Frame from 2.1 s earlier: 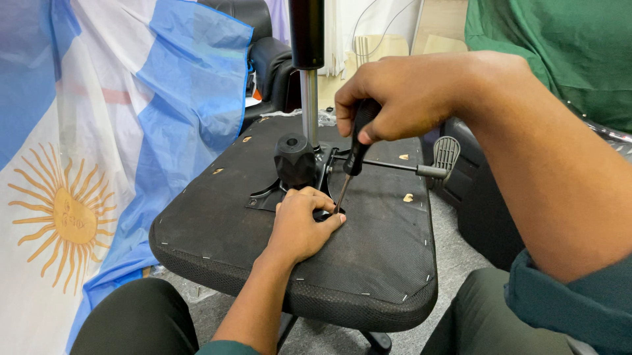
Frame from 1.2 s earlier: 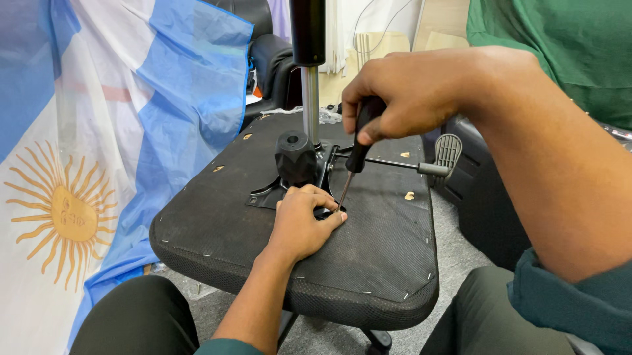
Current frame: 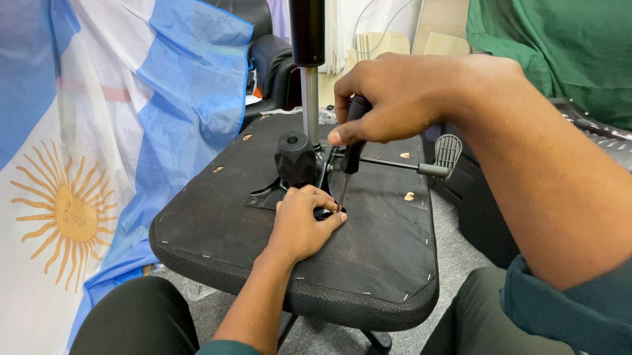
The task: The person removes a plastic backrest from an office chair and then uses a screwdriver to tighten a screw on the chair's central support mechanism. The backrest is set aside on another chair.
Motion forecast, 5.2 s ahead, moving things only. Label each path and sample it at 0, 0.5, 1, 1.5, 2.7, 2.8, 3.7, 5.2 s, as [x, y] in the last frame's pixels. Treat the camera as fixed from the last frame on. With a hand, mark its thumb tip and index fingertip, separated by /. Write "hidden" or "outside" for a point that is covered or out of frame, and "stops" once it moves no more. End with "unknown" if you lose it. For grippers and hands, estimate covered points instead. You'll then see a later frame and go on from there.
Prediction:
right hand: [357, 138]/[365, 121] [361, 144]/[335, 130] [353, 144]/[351, 128] [341, 152]/[328, 118] [350, 148]/[332, 131] [333, 147]/[339, 107] [354, 144]/[330, 129] [367, 142]/[355, 128]

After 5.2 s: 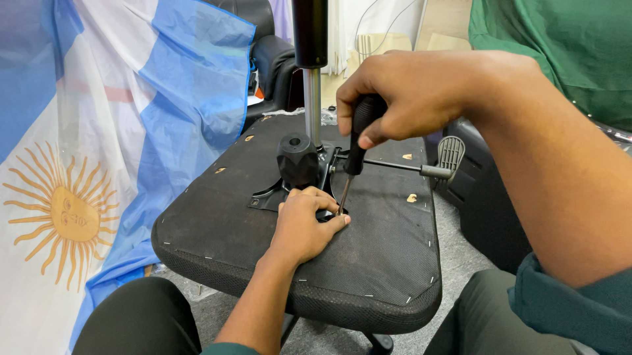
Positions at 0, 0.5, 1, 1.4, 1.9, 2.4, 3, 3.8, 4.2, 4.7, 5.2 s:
right hand: [370, 143]/[357, 129] [344, 150]/[334, 121] [355, 150]/[348, 127] [344, 150]/[336, 121] [340, 158]/[330, 116] [343, 141]/[343, 109] [348, 147]/[333, 122] [351, 139]/[338, 121] [357, 147]/[338, 133] [342, 142]/[346, 122] [358, 152]/[340, 133]

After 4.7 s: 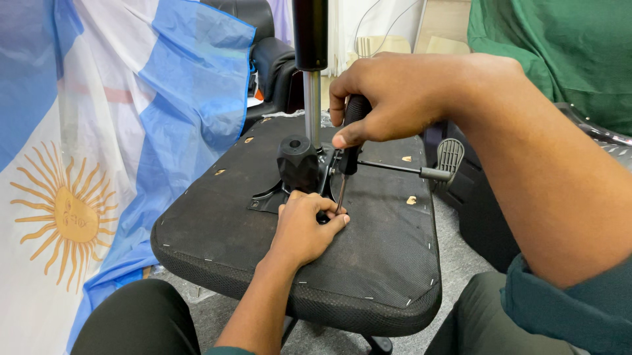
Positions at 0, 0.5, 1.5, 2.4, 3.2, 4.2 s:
right hand: [342, 144]/[346, 123] [358, 154]/[340, 135] [335, 145]/[346, 122] [349, 155]/[332, 127] [351, 134]/[365, 125] [357, 141]/[369, 127]

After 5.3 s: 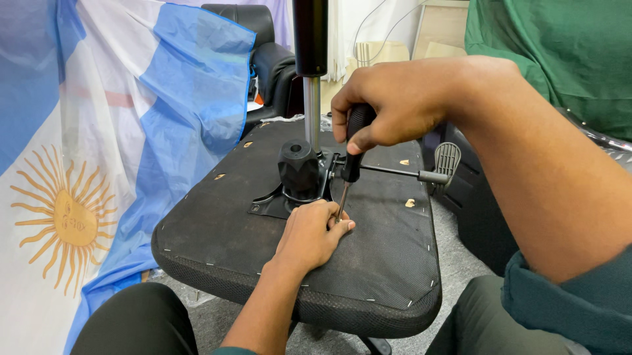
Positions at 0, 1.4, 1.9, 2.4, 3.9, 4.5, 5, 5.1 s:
right hand: [350, 156]/[344, 137] [361, 156]/[344, 140] [350, 151]/[354, 134] [342, 145]/[363, 134] [346, 158]/[336, 132] [359, 148]/[363, 141] [364, 159]/[350, 146] [355, 155]/[358, 134]

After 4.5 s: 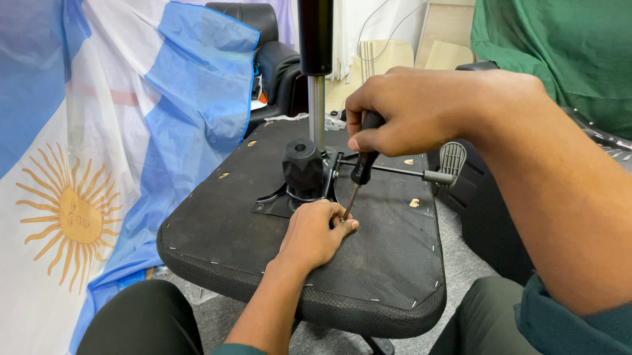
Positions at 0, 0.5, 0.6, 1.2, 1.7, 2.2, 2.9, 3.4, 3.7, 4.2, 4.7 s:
black-handled screwdriver: [364, 165] [363, 160] [362, 161] [358, 157] [357, 159] [351, 160] [354, 159] [354, 160] [363, 156] [346, 162] [358, 160]
right hand: [365, 147]/[368, 139] [370, 158]/[356, 144] [361, 153]/[364, 132] [357, 157]/[350, 130] [350, 154]/[343, 129] [368, 154]/[343, 128] [355, 163]/[340, 125] [351, 154]/[347, 134] [377, 139]/[377, 129] [348, 162]/[334, 141] [359, 153]/[356, 136]

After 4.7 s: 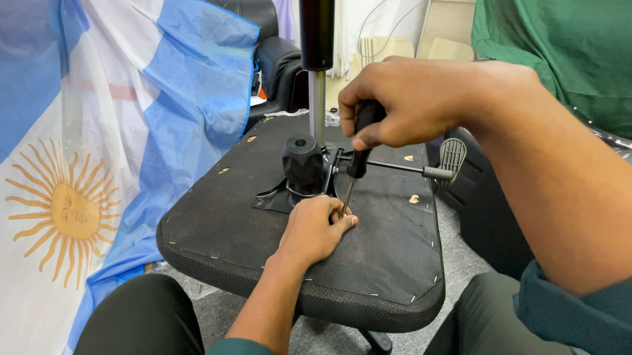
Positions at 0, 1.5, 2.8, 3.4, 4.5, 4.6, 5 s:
black-handled screwdriver: [359, 157] [351, 158] [353, 156] [354, 155] [345, 161] [346, 165] [349, 161]
right hand: [360, 150]/[357, 133] [351, 157]/[337, 124] [345, 154]/[342, 123] [356, 128]/[350, 83] [349, 131]/[336, 99] [343, 143]/[337, 110] [348, 129]/[339, 98]

